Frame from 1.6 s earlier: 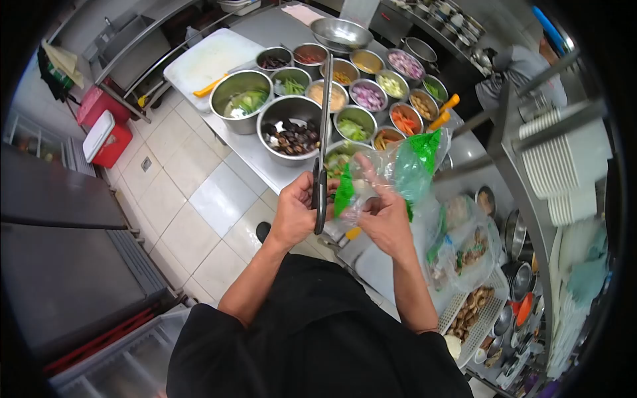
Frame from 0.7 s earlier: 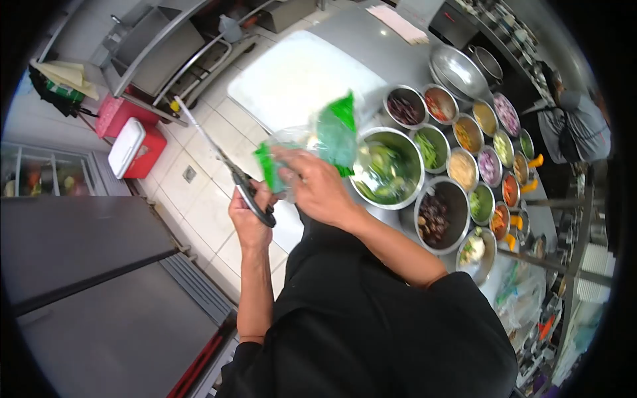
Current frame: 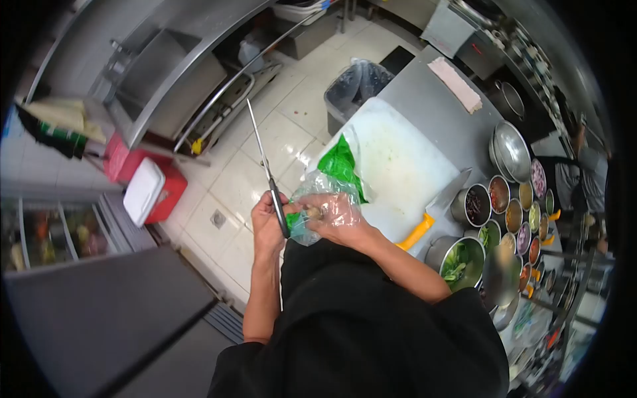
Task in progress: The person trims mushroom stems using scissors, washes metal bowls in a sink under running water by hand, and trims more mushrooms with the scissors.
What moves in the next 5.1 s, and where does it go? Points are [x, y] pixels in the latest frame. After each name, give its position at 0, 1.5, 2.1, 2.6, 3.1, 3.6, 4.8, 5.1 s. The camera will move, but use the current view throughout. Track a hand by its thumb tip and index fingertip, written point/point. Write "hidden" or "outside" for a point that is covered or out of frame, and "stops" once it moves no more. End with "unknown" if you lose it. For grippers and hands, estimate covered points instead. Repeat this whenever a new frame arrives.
black-handled kitchen scissors: [268, 171] [357, 54] [349, 166] [326, 185] [325, 186] [380, 275] [501, 314] [512, 323]
brown mushroom: [313, 213] [422, 212] [372, 251] [355, 234] [394, 222] [422, 320] hidden hidden
left hand: [296, 206]/[285, 201] [354, 70]/[350, 77] [331, 181]/[321, 179] [304, 197]/[297, 189] [294, 178]/[301, 170] [357, 261]/[370, 254] [492, 320]/[491, 318] [504, 330]/[507, 328]
right hand: [310, 225]/[305, 204] [422, 209]/[421, 203] [367, 249]/[374, 242] [350, 233]/[353, 224] [368, 226]/[407, 208] [398, 318]/[435, 319] [519, 337]/[522, 334] [521, 364]/[525, 363]

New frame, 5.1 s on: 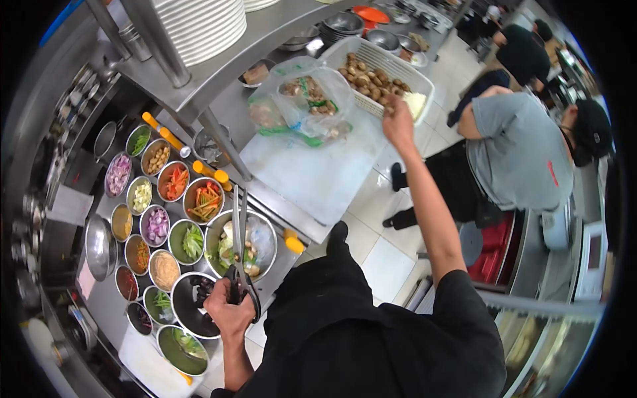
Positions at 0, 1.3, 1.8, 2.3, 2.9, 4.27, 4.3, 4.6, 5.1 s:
black-handled kitchen scissors: [240, 257] [321, 204] [342, 199] [351, 202] [369, 183] [348, 178] [345, 177] [335, 178] [301, 155]
clear and green bag of mushrooms: [309, 95] [318, 94] [345, 95] [326, 118] [330, 112] [315, 120] [314, 121] [312, 140] [331, 168]
large clear plastic bag: [302, 101] [302, 101] [306, 91] [323, 88] [319, 90] [309, 95] [309, 95] [306, 103] [306, 103]
left hand: [245, 286]/[234, 292] [338, 226]/[333, 234] [368, 238]/[358, 230] [379, 241]/[374, 236] [397, 217]/[395, 214] [377, 200]/[371, 195] [377, 200]/[369, 195] [368, 200]/[358, 193] [342, 180]/[324, 176]
right hand: [387, 110]/[386, 99] [324, 110]/[322, 89] [361, 80]/[352, 74] [341, 107]/[333, 95] [341, 112]/[339, 94] [322, 111]/[317, 105] [321, 112]/[316, 106] [317, 128]/[311, 123] [319, 167]/[314, 166]

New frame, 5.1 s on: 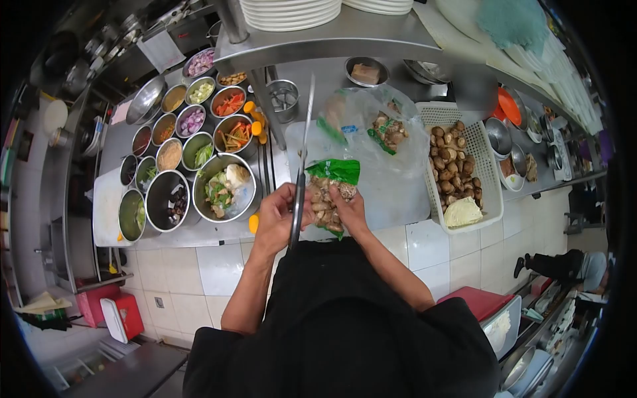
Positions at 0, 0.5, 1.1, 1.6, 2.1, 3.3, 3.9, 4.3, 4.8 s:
black-handled kitchen scissors: [303, 164] [321, 171] [337, 156] [342, 160] [322, 137] [317, 209] [313, 205] [308, 209] [280, 228]
clear and green bag of mushrooms: [330, 197] [343, 198] [356, 200] [356, 200] [349, 191] [340, 179] stops
brown mushroom: hidden hidden hidden hidden hidden [362, 161] [354, 164] [340, 168] [264, 150]
left hand: [313, 213]/[307, 197] [328, 204]/[319, 202] [333, 188]/[317, 182] [331, 185]/[323, 180] [313, 162]/[305, 160] [301, 236]/[290, 228] [296, 232]/[286, 221] [291, 235]/[281, 233] [276, 255]/[267, 259]
right hand: [331, 188]/[333, 184] [338, 197]/[347, 184] [346, 195]/[349, 193] [353, 198]/[356, 194] [366, 210]/[368, 207] [363, 178]/[362, 145] [347, 174]/[354, 150] [335, 169]/[335, 159] [249, 147]/[259, 138]

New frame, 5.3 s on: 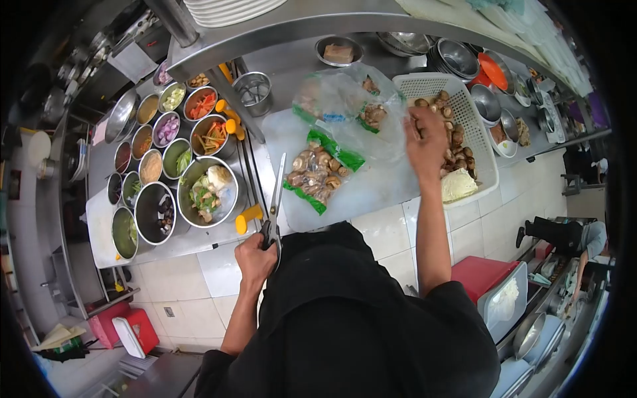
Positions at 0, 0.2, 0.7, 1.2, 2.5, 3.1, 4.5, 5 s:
black-handled kitchen scissors: [273, 210] [273, 208] [277, 215] [294, 213] [267, 222] [277, 210] [285, 210] [268, 220]
brown mushroom: hidden hidden hidden hidden [317, 147] [318, 148] [298, 153] hidden
left hand: [270, 241]/[263, 248] [272, 240]/[264, 247] [273, 247]/[267, 251] [282, 243]/[272, 235] [269, 249]/[261, 257] [274, 240]/[266, 245] [274, 242]/[267, 246] [270, 250]/[261, 259]
right hand: [411, 119]/[413, 109] [329, 163]/[326, 162] [326, 149]/[329, 134] [341, 146]/[335, 137] [359, 117]/[357, 109] [325, 165]/[320, 157] [295, 152]/[292, 146] [245, 138]/[249, 126]

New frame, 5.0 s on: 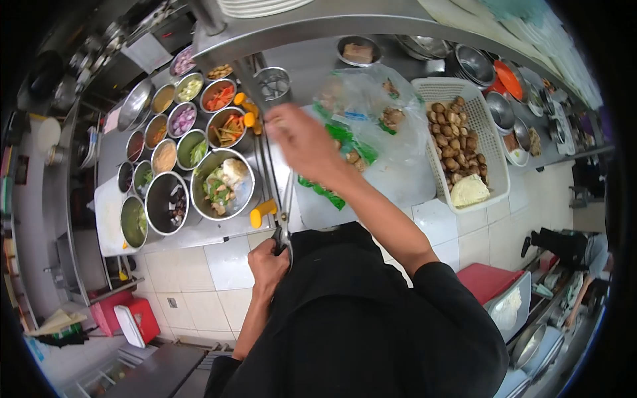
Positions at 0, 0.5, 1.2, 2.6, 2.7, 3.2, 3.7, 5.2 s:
black-handled kitchen scissors: [284, 216] [301, 200] [305, 202] [311, 200] [312, 201] [311, 207] [289, 216] [311, 202]
brown mushroom: hidden [356, 156] [360, 142] [362, 165] [362, 167] [365, 157] [230, 163] hidden
brown mushroom: hidden [335, 144] [335, 144] [335, 144] [335, 144] [335, 144] [335, 144] [352, 150]
left hand: [284, 246]/[275, 254] [294, 230]/[286, 236] [298, 232]/[292, 236] [286, 226]/[280, 214] [287, 227]/[281, 216] [293, 232]/[285, 229] [285, 245]/[276, 249] [300, 234]/[290, 234]
right hand: [269, 131]/[272, 119] [423, 133]/[426, 125] [355, 152]/[354, 137] [365, 179]/[352, 154] [365, 175]/[354, 154] [366, 149]/[360, 144] [220, 170]/[232, 159] [342, 156]/[344, 140]

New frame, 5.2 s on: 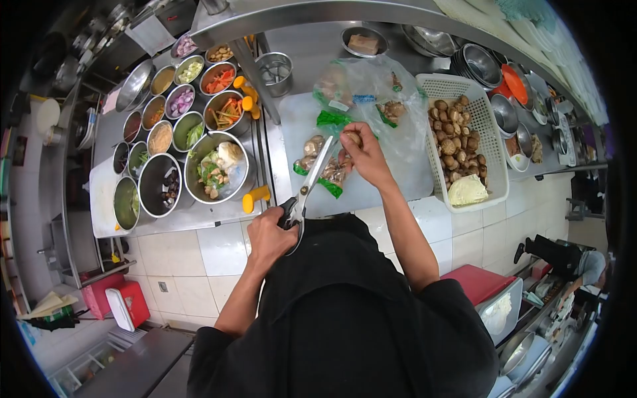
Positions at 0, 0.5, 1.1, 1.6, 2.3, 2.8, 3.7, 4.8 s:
black-handled kitchen scissors: [305, 190] [306, 191] [291, 197] [277, 199] [288, 192] [293, 193] [297, 189] [279, 200]
brown mushroom: [350, 139] [342, 145] [326, 120] hidden hidden hidden hidden hidden
brown mushroom: hidden hidden hidden [316, 141] [327, 141] [338, 136] [336, 144] hidden
left hand: [292, 222]/[282, 221] [289, 223]/[278, 217] [280, 229]/[270, 229] [275, 230]/[267, 234] [284, 224]/[274, 229] [287, 225]/[277, 230] [278, 222]/[268, 214] [275, 230]/[265, 237]
right hand: [340, 144]/[343, 129] [338, 165]/[336, 133] [314, 124]/[317, 116] [392, 102]/[394, 100] [324, 147]/[322, 134] [342, 142]/[344, 131] [337, 159]/[337, 134] [403, 109]/[399, 102]

